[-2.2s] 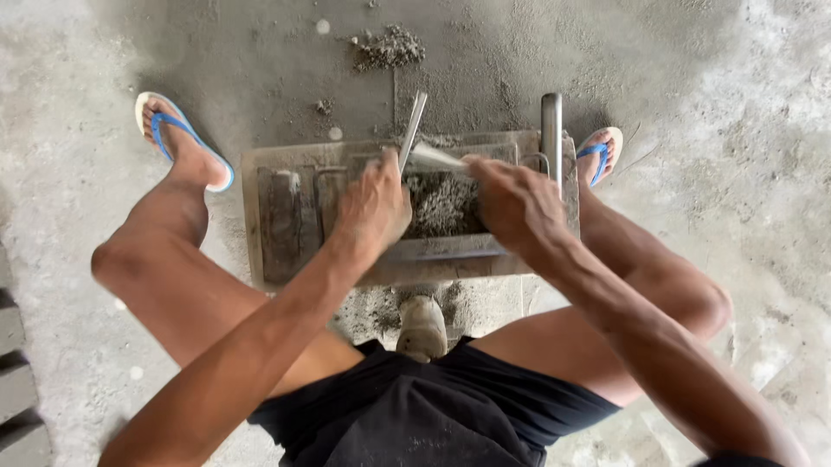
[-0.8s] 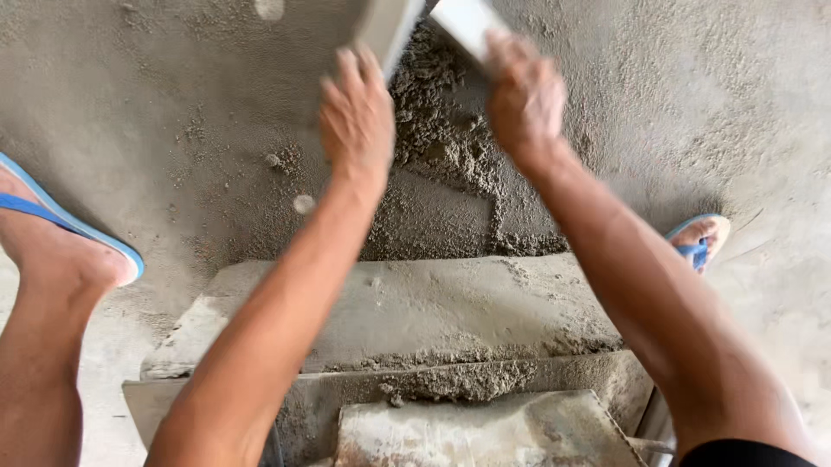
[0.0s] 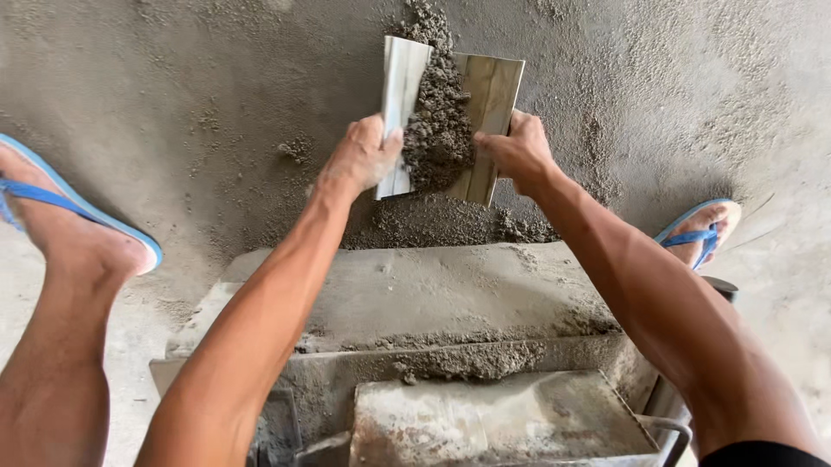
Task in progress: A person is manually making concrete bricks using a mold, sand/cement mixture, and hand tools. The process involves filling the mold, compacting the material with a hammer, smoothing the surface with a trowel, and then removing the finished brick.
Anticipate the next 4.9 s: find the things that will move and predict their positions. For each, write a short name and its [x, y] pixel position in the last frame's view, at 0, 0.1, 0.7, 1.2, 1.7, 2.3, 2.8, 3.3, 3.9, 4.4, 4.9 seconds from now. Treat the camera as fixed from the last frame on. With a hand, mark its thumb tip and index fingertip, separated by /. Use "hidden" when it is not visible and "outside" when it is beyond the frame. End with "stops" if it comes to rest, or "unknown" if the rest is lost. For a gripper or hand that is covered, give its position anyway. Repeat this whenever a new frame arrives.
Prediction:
ridged metal scraper plate: [401, 114] [405, 123] outside outside outside outside outside outside [829, 383] [567, 115] [272, 162]
ridged metal scraper plate: [483, 127] [485, 135] outside outside outside [420, 351] outside outside outside [604, 180] [530, 214]
left hand: [408, 147]/[397, 161] [404, 151]/[394, 169] outside outside outside outside outside outside [690, 455]/[676, 404] [525, 157]/[524, 125] [258, 179]/[240, 179]
right hand: [475, 151]/[483, 143] [474, 159]/[488, 152] outside outside outside [443, 361]/[461, 339] outside outside outside [621, 203]/[618, 203] [559, 222]/[572, 229]

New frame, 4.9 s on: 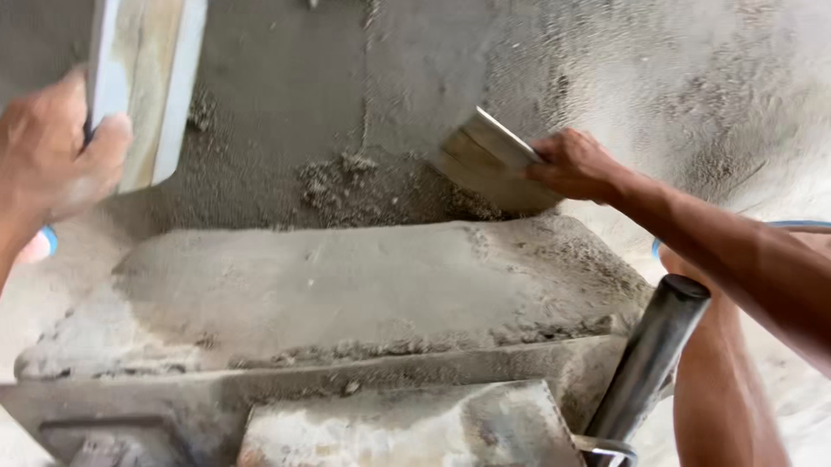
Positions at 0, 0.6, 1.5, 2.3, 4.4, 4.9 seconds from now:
ridged metal scraper plate: [145, 91] [126, 10] [119, 76] [236, 118] outside [319, 430]
ridged metal scraper plate: [493, 165] outside [352, 133] [597, 137] outside [504, 418]
left hand: [122, 114]/[103, 114] [94, 94]/[65, 63] [44, 120]/[39, 127] [198, 152]/[180, 173] outside outside
right hand: [526, 175]/[540, 183] [500, 27]/[487, 39] [383, 122]/[334, 123] [592, 169]/[637, 156] outside outside

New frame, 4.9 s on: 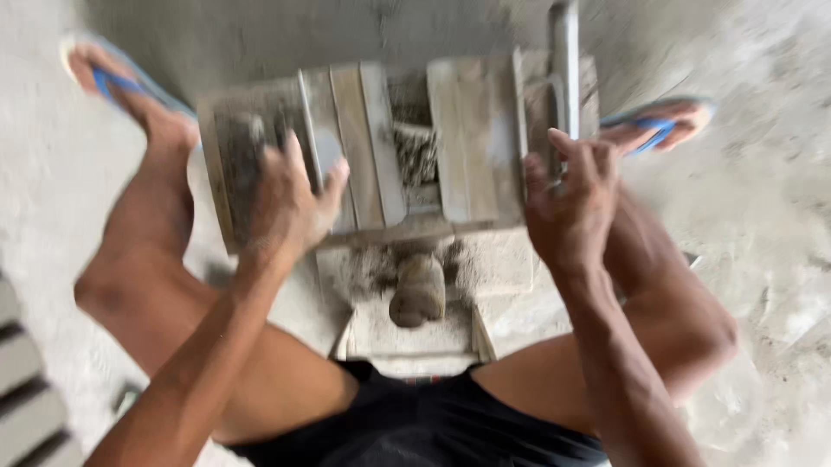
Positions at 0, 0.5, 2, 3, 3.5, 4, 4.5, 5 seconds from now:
wooden tamper board with log handle: [419, 279] [409, 277] hidden outside outside outside stops
left hand: [338, 166]/[295, 149] [350, 291]/[350, 273] [21, 122]/[37, 44] outside outside unknown
right hand: [525, 168]/[551, 154] [410, 347]/[395, 289] unknown

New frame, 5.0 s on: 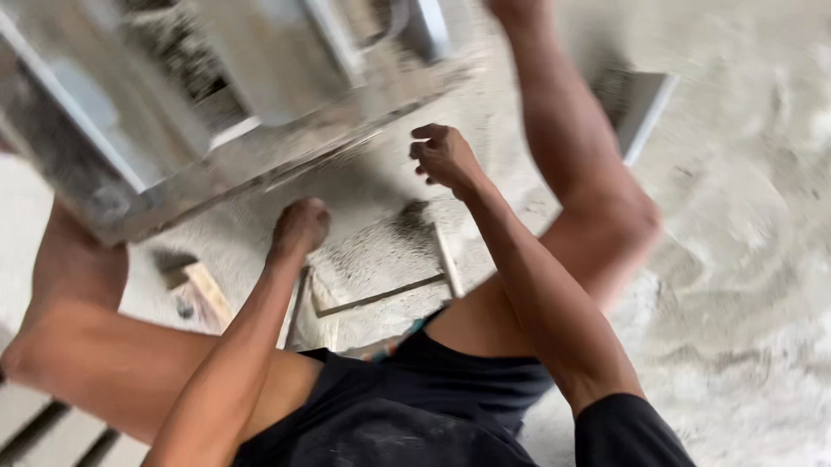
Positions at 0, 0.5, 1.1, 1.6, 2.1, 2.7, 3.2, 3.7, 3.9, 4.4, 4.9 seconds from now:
narrow wooden stick: hidden hidden [298, 218] [248, 83] [311, 122] stops
smooth gray metal scraper: [643, 114] [643, 114] [643, 114] [643, 114] [643, 114] [696, 95] [572, 67] [425, 182] [362, 198] [461, 191] [422, 270]
left hand: [330, 217]/[325, 216] [282, 196]/[267, 210] [259, 262]/[237, 257] outside outside [639, 38]/[637, 28] [455, 175]/[448, 187] [306, 195]/[303, 207] [305, 224]/[302, 230] [333, 194]/[332, 202] [296, 210]/[297, 223]
right hand: [418, 157]/[418, 142] [402, 170]/[400, 159] [420, 219]/[402, 193] [324, 159]/[317, 121] [694, 77]/[674, 74] [701, 104]/[691, 120] [576, 90]/[640, 30] [431, 171]/[439, 157] [379, 196]/[383, 183] [452, 208]/[460, 200] [417, 266]/[422, 269]

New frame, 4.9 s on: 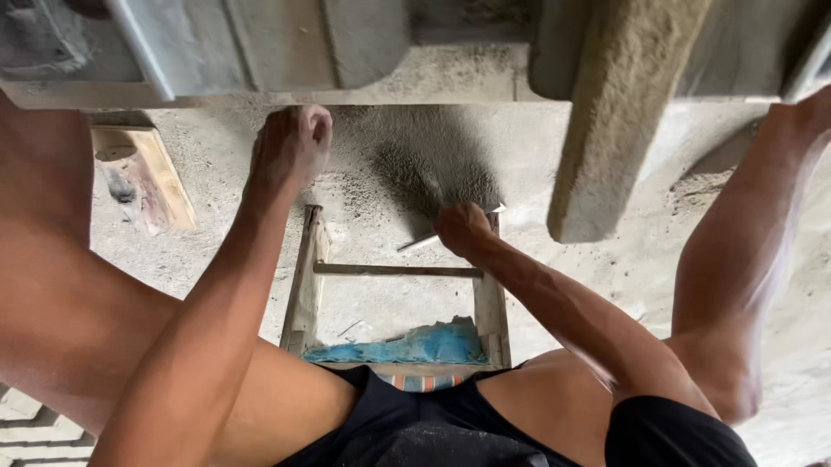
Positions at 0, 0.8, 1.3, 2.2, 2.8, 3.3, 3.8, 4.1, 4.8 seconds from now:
smooth gray metal scraper: [441, 231] [399, 162] [446, 141] [447, 170] [344, 128] [496, 149] [284, 139] [536, 162] [291, 137]
left hand: [332, 121]/[324, 136] [315, 140]/[310, 150] [325, 150]/[328, 155] [256, 128]/[258, 128] [220, 138]/[224, 138] [245, 119]/[249, 120] [214, 126]/[220, 130] [239, 118]/[243, 124] [182, 132]/[193, 147]
right hand: [446, 233]/[451, 239] [421, 189]/[424, 193] [461, 167]/[469, 159] [437, 196]/[449, 196] [337, 131]/[349, 134] [475, 166]/[500, 162] [308, 155]/[312, 155] [532, 169]/[552, 163] [300, 160]/[307, 164]

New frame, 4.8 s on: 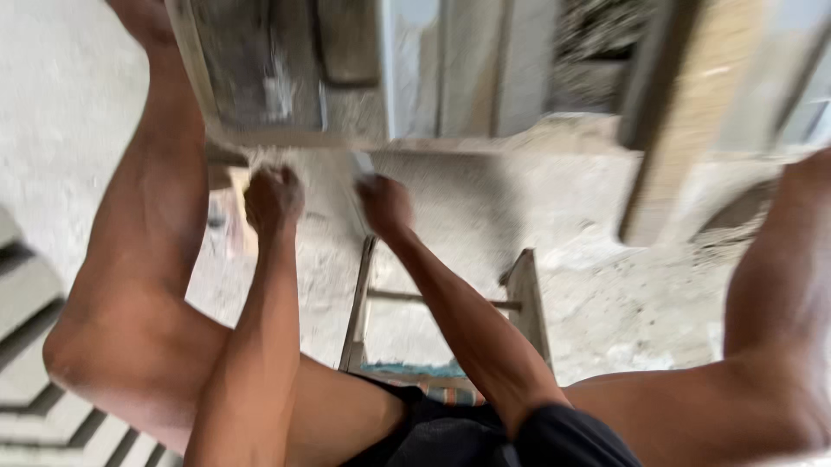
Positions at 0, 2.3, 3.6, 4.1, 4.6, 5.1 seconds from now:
smooth gray metal scraper: [357, 188] [590, 200] hidden hidden hidden hidden
left hand: [284, 180]/[286, 192] [404, 185]/[389, 191] unknown
right hand: [365, 207]/[370, 210] [551, 160]/[545, 164] outside unknown

